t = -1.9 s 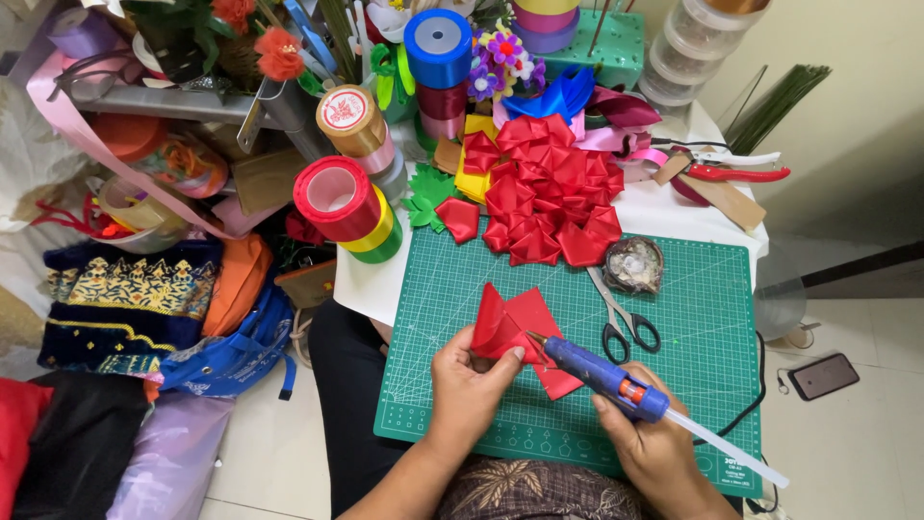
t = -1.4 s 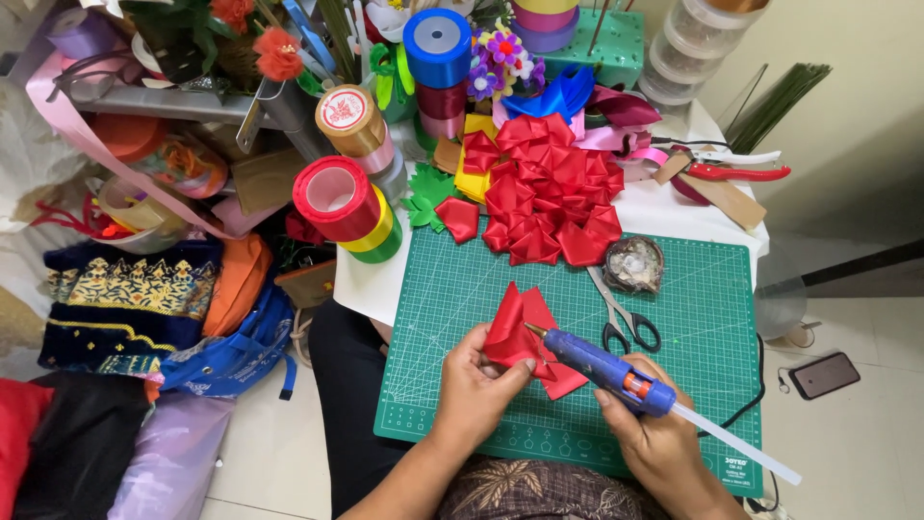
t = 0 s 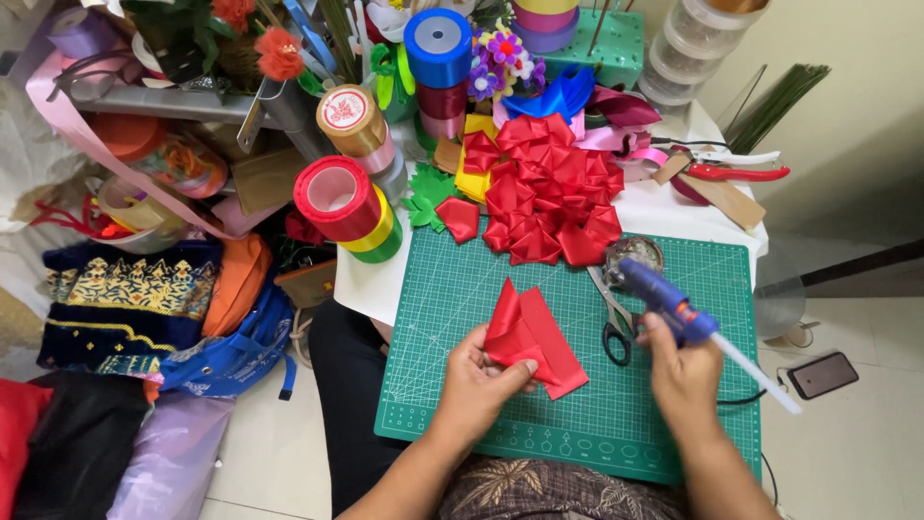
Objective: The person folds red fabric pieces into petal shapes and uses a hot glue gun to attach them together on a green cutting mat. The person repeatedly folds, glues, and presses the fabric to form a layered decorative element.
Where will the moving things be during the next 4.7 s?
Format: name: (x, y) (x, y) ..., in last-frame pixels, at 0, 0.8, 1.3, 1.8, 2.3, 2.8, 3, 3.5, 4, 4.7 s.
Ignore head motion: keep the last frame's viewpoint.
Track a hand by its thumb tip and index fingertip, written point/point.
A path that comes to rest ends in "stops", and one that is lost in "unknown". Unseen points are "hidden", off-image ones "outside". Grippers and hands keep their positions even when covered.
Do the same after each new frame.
folded red ribbon petal: (508, 329) (500, 324) (529, 344) (531, 339) (535, 341) (539, 344) (542, 348) (543, 353) (553, 367) (542, 378)
left hand: (535, 364)/(522, 332) (525, 353)/(517, 319) (546, 383)/(538, 346) (543, 369)/(531, 343) (543, 368)/(534, 345) (547, 374)/(535, 347) (555, 384)/(536, 346) (544, 386)/(532, 345) (550, 398)/(543, 358) (546, 376)/(538, 345)
right hand: (652, 322)/(644, 325) (690, 345)/(717, 337) (558, 402)/(553, 389) (554, 381)/(552, 378) (554, 377)/(560, 379) (552, 381)/(559, 374) (550, 381)/(563, 382) (553, 385)/(559, 383) (574, 351)/(578, 323) (555, 369)/(560, 342)

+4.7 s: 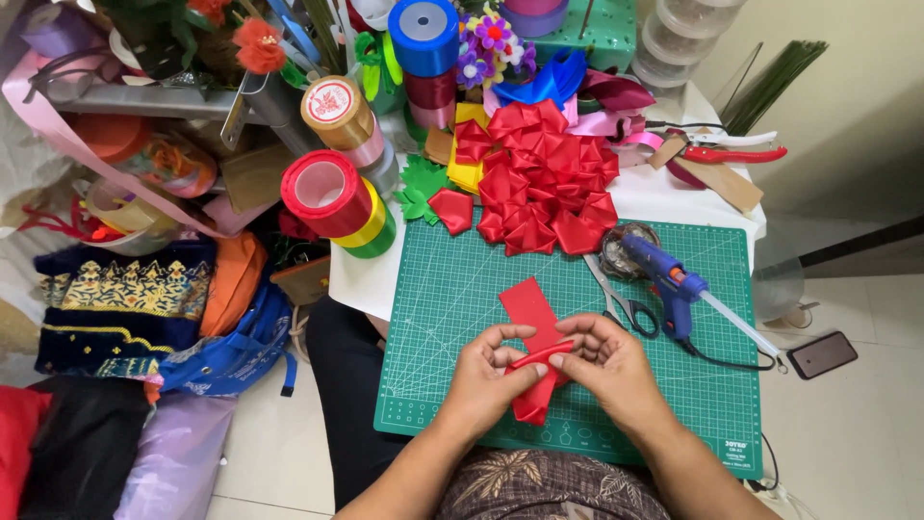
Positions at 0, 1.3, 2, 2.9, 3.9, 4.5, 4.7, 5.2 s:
folded red ribbon petal: (540, 368) (534, 380) (534, 381) (518, 364) (517, 369) (529, 326) stops
left hand: (544, 366)/(535, 335) (539, 362)/(531, 333) (537, 358)/(529, 333) (535, 367)/(523, 327) (534, 380)/(525, 301) (553, 361)/(544, 337) (541, 349)/(542, 343) (539, 355)/(535, 360)
right hand: (553, 360)/(557, 331) (554, 368)/(553, 358) (556, 367)/(550, 355) (560, 365)/(557, 336) (540, 377)/(537, 372) (556, 347)/(554, 343) (549, 351)/(547, 343) (548, 365)/(548, 352)

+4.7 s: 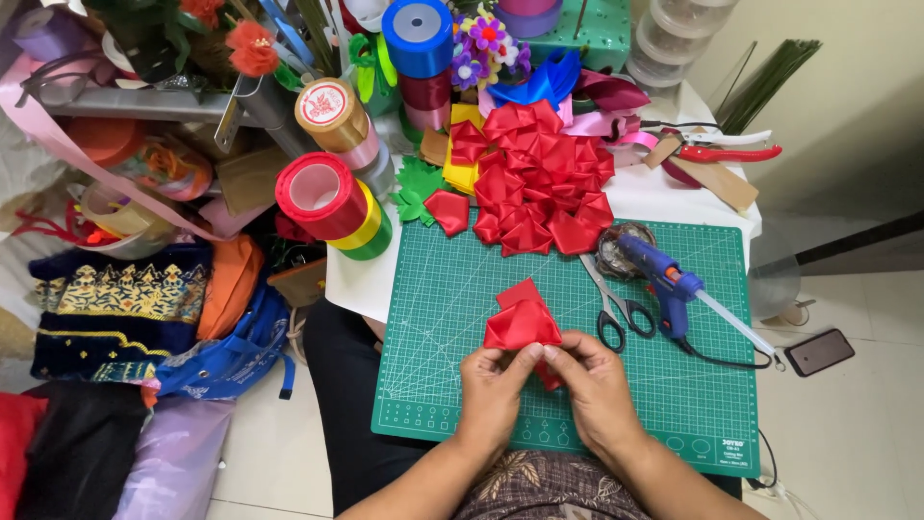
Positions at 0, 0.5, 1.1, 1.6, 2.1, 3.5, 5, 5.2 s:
blue hot glue gun: (661, 270) (661, 270) (661, 270) (661, 270) (661, 270) (661, 270) (651, 384) (628, 384)
folded red ribbon petal: (521, 328) (523, 330) (528, 333) (525, 331) (542, 333) (546, 338) (529, 325) (530, 326)
left hand: (539, 348)/(539, 342) (536, 354)/(532, 359) (535, 357)/(534, 362) (543, 355)/(541, 348) (517, 339)/(499, 299) (515, 349)/(497, 302) (497, 345)/(461, 288) (497, 346)/(460, 290)
right hand: (546, 350)/(545, 342) (545, 364)/(545, 351) (543, 368)/(545, 358) (546, 356)/(556, 325) (560, 356)/(570, 326) (560, 359)/(581, 334) (647, 411)/(639, 378) (623, 414)/(625, 373)

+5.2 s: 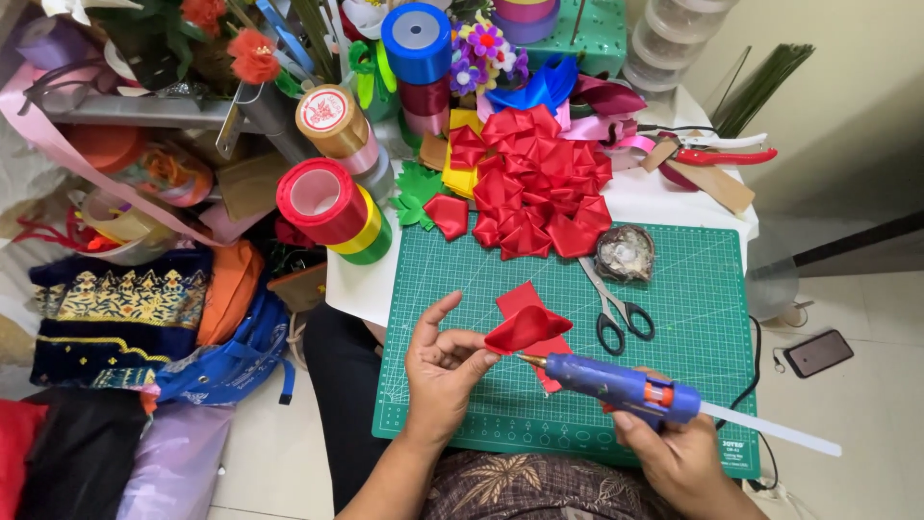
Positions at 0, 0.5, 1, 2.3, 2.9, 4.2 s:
blue hot glue gun: (625, 389) (613, 385) (612, 385) (651, 404) (665, 272) (669, 270)
folded red ribbon petal: (527, 331) (530, 330) (529, 326) (513, 316) (494, 308) (553, 348)
left hand: (494, 351)/(457, 296) (497, 353)/(461, 297) (499, 354)/(462, 297) (489, 343)/(451, 290) (472, 329)/(442, 286) (527, 356)/(495, 309)
right hand: (621, 418)/(622, 377) (611, 412)/(613, 383) (606, 410)/(611, 388) (632, 408)/(640, 381) (654, 290)/(663, 291) (537, 359)/(549, 299)

